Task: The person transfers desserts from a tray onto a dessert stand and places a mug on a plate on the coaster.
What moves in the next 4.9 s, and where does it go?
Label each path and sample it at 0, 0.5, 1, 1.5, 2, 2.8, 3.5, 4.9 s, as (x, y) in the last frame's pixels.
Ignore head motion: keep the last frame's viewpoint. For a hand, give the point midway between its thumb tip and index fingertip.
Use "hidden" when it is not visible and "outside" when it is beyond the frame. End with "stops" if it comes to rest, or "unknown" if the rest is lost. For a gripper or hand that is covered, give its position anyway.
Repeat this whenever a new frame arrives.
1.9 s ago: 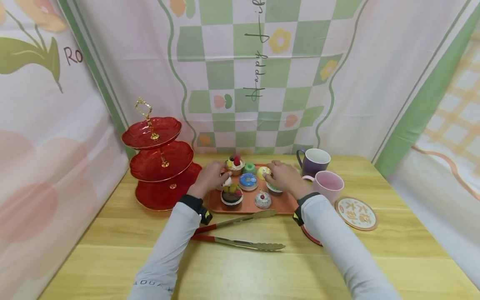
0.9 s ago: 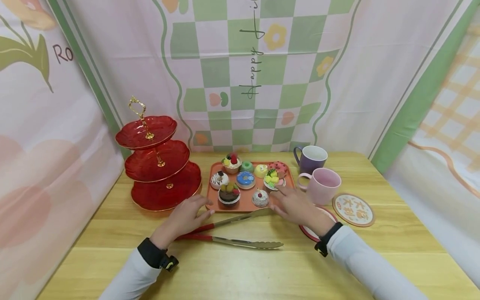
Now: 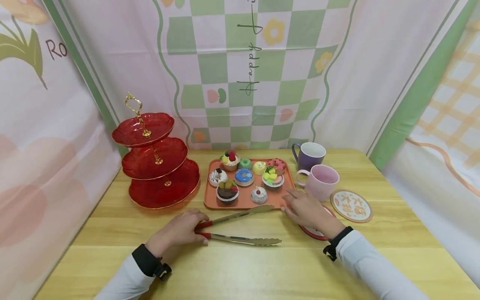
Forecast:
metal tongs with red handles: (228, 229) (228, 228) (228, 229) (229, 229) (230, 228) (228, 223) (227, 221) (196, 203)
left hand: (215, 233) (215, 234) (214, 234) (215, 235) (215, 234) (215, 232) (214, 230) (185, 218)
right hand: (291, 204) (293, 205) (294, 206) (296, 205) (297, 206) (302, 201) stops

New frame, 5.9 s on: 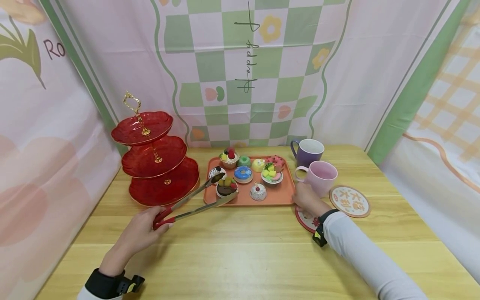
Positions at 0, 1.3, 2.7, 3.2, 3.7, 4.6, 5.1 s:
metal tongs with red handles: (189, 205) (188, 207) (188, 207) (182, 201) (173, 198) (163, 190) (163, 190)
chocolate cupcake with white rim: (227, 188) (227, 189) (227, 186) (219, 176) (208, 170) (188, 162) (186, 163)
left hand: (176, 221) (175, 226) (175, 225) (168, 220) (160, 218) (153, 214) (153, 214)

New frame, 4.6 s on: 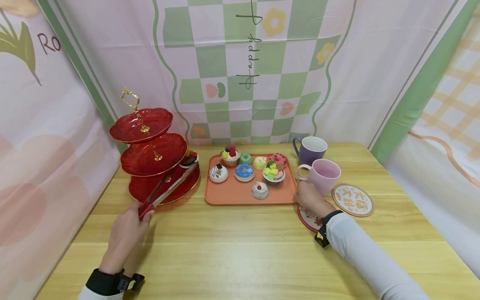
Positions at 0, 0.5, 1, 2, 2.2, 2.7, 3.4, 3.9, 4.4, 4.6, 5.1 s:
metal tongs with red handles: (163, 189) (163, 189) (163, 191) (161, 193) (161, 194) (161, 199) (160, 202) (162, 203) (164, 205) (165, 204) (178, 203)
left hand: (153, 213) (153, 213) (153, 214) (155, 218) (156, 221) (155, 226) (151, 232) (152, 232) (153, 232) (155, 233) (165, 229)

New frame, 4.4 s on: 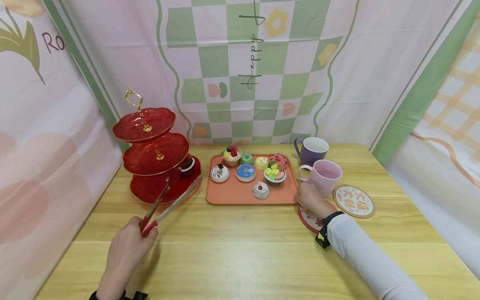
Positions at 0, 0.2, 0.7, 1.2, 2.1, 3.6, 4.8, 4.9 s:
metal tongs with red handles: (165, 204) (167, 203) (179, 202) (188, 190) (202, 182) (212, 177) stops
left hand: (155, 231) (156, 232) (167, 228) (176, 215) (192, 204) (205, 195) stops

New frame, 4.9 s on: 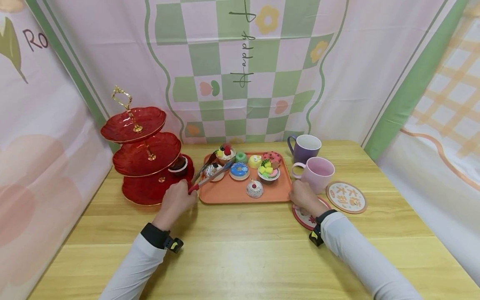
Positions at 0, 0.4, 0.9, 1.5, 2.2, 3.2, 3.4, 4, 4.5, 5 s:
metal tongs with red handles: (206, 176) (207, 175) (204, 174) (195, 177) (187, 183) (167, 198) (162, 201) (149, 210) (137, 212) (126, 216)
cream cupcake topped with berries: (226, 154) (227, 154) (226, 152) (220, 154) (214, 156) (201, 169) (196, 171) (186, 178) (173, 178) (158, 181)
left hand: (200, 193) (200, 192) (198, 191) (188, 196) (179, 206) (157, 217) (151, 219) (136, 232) (122, 235) (110, 238)

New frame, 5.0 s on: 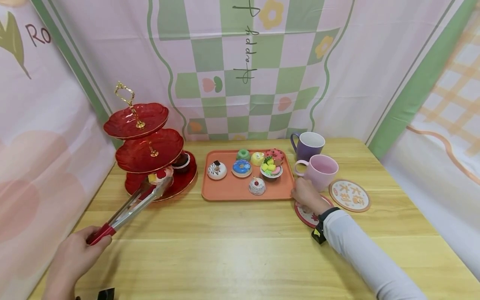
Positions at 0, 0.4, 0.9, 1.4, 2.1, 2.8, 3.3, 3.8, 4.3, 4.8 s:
metal tongs with red handles: (128, 212) (117, 211) (116, 206) (120, 204) (122, 203) (121, 204) (118, 207) (114, 212) (110, 219) (117, 220)
cream cupcake topped with berries: (161, 178) (147, 178) (140, 177) (143, 177) (145, 178) stops
left hand: (113, 233) (104, 234) (104, 230) (111, 227) (113, 228) (111, 228) (105, 232) (100, 242) (98, 248) (103, 249)

